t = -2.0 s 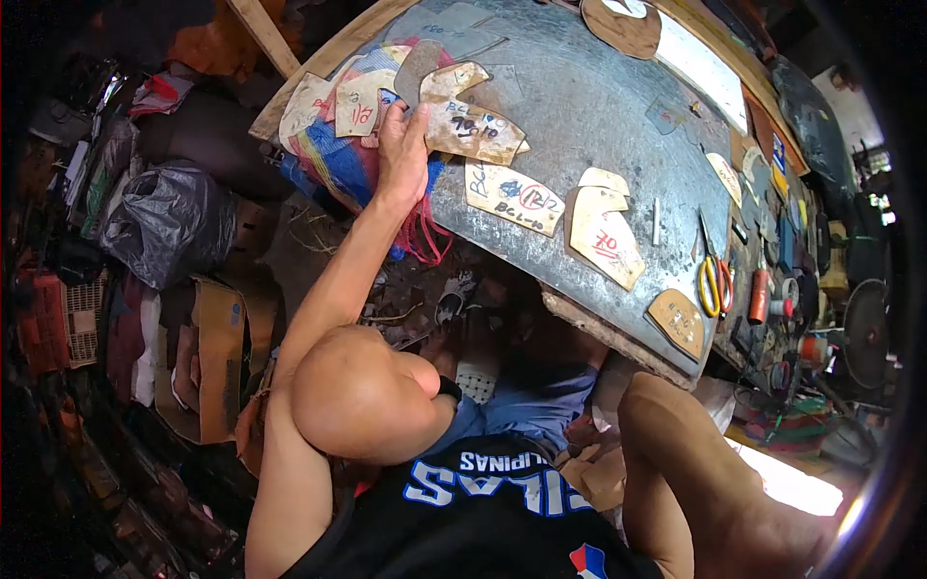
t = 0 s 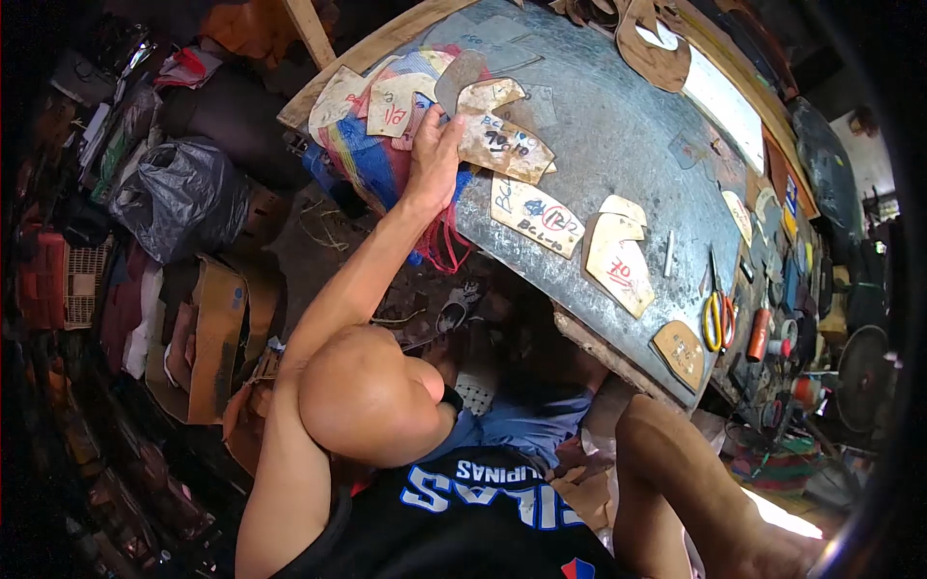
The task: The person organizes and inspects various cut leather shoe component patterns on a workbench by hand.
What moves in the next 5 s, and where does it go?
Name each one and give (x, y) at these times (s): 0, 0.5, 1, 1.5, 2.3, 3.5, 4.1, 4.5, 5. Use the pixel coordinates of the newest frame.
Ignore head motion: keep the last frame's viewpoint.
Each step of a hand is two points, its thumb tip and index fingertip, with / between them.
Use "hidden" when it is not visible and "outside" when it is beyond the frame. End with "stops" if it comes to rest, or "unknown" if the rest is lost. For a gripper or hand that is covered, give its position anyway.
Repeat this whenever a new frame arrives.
stained tan L-shaped pattern marked 90-10: (497, 142) (498, 143) (498, 143) (499, 143) (510, 147) (511, 129) (616, 170) (614, 172) (637, 162)
dark grey L-shaped pattern: (526, 109) (526, 109) (526, 109) (526, 109) (543, 115) (531, 210) (539, 216) (534, 220) (553, 185)
left hand: (463, 116)/(466, 105) (461, 116)/(465, 105) (464, 116)/(466, 104) (464, 118)/(464, 105) (477, 124)/(476, 103) (471, 109)/(466, 89) (528, 181)/(523, 140) (531, 185)/(535, 142) (546, 133)/(544, 110)

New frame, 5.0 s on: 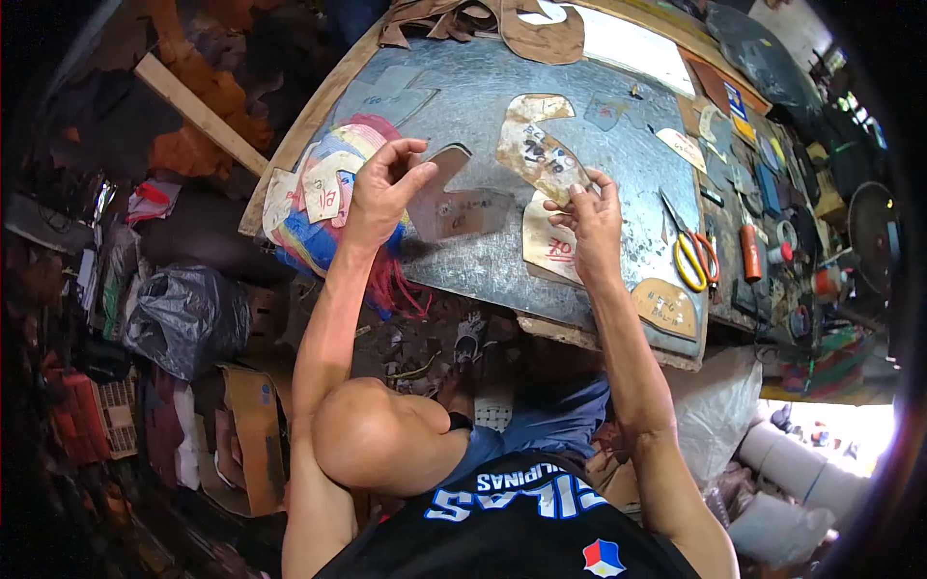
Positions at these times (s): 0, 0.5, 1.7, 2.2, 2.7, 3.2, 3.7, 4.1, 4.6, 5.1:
stained tan L-shaped pattern marked 90-10: (535, 152) (535, 184) (521, 179) stops
dark grey L-shaped pattern: (461, 210) (458, 215) (445, 212) (441, 214) (442, 216) (442, 218) (439, 222) (442, 223) (440, 218) (457, 198)
left hand: (433, 170)/(426, 150) (430, 207)/(427, 184) (409, 191)/(389, 157) (401, 193)/(390, 159) (391, 190)/(391, 161) (377, 181)/(398, 160) (370, 179)/(415, 169) (382, 178)/(415, 172) (386, 182)/(409, 168) (426, 204)/(435, 179)
right hand: (579, 185)/(578, 173) (562, 207)/(571, 188) (508, 217)/(505, 226) (506, 218)/(504, 228) (505, 217)/(505, 231) (505, 216)/(508, 234) (505, 217)/(504, 233) (506, 217)/(503, 233) (504, 220)/(506, 241) (520, 209)/(522, 225)

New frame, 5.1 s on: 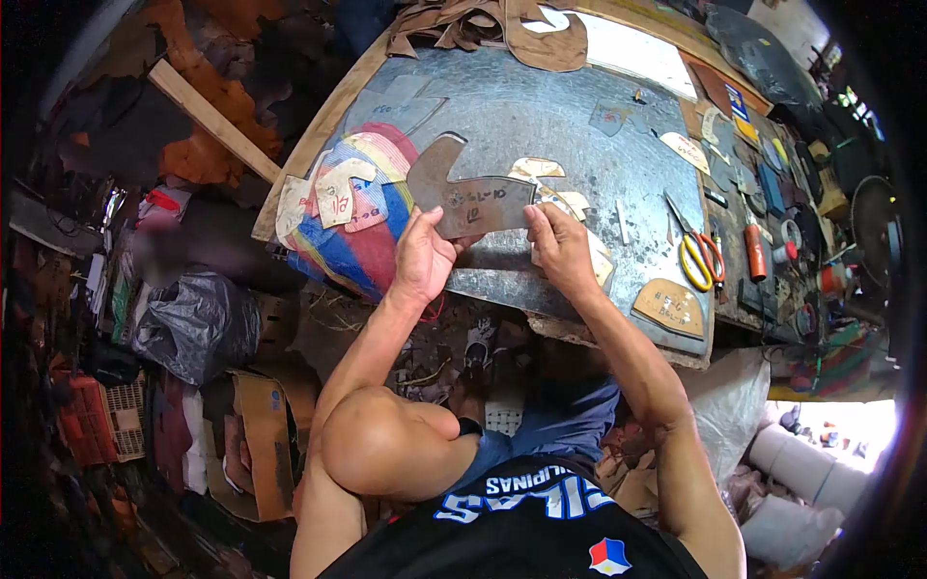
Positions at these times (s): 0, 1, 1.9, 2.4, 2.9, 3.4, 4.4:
stained tan L-shaped pattern marked 90-10: (535, 174) (532, 185) (450, 212) (467, 214) (470, 211) (468, 212) (447, 218)
left hand: (439, 208)/(447, 184) (422, 210)/(422, 193) (426, 207)/(421, 187) (431, 214)/(423, 190) (432, 214)/(428, 187) (435, 217)/(436, 189) (394, 191)/(425, 171)
right hand: (529, 212)/(531, 228) (563, 204)/(568, 180) (503, 200)/(511, 177) (520, 206)/(516, 188) (524, 213)/(528, 208) (516, 219)/(523, 220) (507, 206)/(505, 211)

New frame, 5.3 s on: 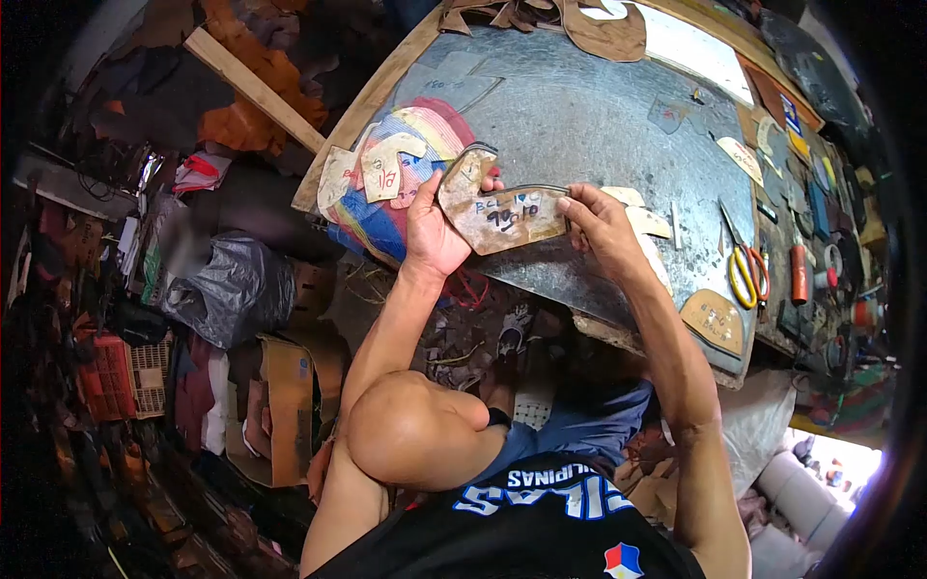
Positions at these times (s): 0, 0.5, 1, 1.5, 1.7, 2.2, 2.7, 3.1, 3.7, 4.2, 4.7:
stained tan L-shaped pattern marked 90-10: (500, 217) (501, 216) (499, 219) (495, 218) (497, 217) (507, 203) (512, 190) (510, 195) (510, 196) (508, 195) (501, 190)
left hand: (436, 170)/(482, 161) (437, 170)/(485, 162) (437, 171)/(482, 163) (431, 171)/(477, 163) (432, 172)/(475, 164) (430, 163)/(485, 151) (481, 187)/(488, 165) (476, 187)/(479, 159) stops
right hand: (562, 200)/(559, 208) (563, 201)/(559, 204) (562, 202)/(556, 204) (559, 207)/(554, 202) (558, 209)/(550, 198) (565, 203)/(557, 189) (572, 195)/(567, 181) (563, 201)/(561, 189) (565, 203)/(560, 190) (574, 196)/(572, 170) (575, 198)/(570, 173)

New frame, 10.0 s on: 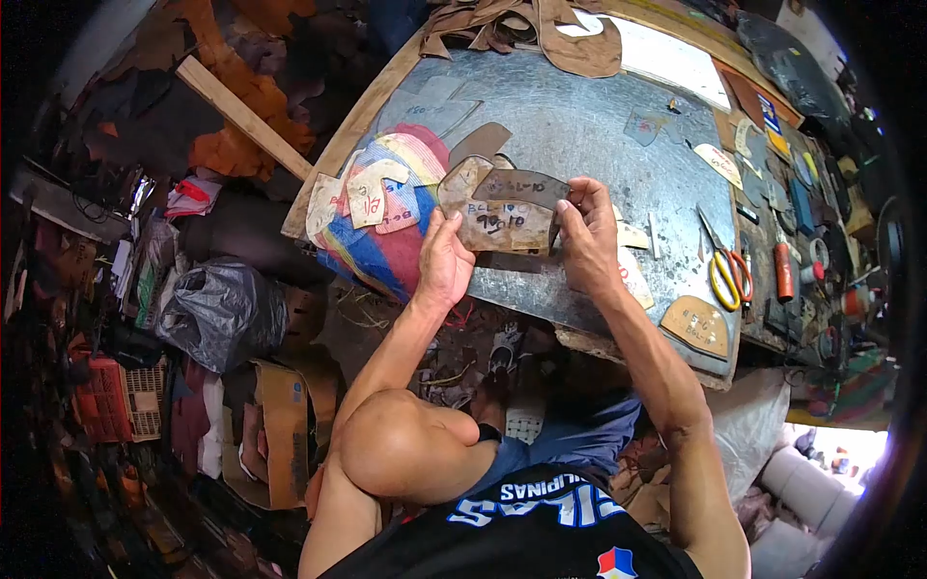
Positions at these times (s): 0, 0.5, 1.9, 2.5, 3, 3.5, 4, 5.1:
dark grey L-shaped pattern: (510, 182) (535, 166) (375, 196) stops
small grey rounded pattern: (645, 126) (645, 126) (645, 126) (645, 130) (620, 123) (639, 132) (639, 132) (633, 124)
cream half-round pattern with red writing: (718, 164) (718, 164) (718, 164) (718, 164) (718, 164) (713, 159) (704, 133) (396, 192)
left hand: (457, 215)/(456, 193) (456, 215)/(454, 193) (478, 221)/(474, 193) stops
right hand: (562, 204)/(566, 185) (589, 193)/(596, 172) (452, 164)/(451, 171) (635, 129)/(660, 128) (619, 139)/(630, 125) (727, 172)/(739, 167) (721, 149)/(718, 149) (637, 142)/(643, 139)

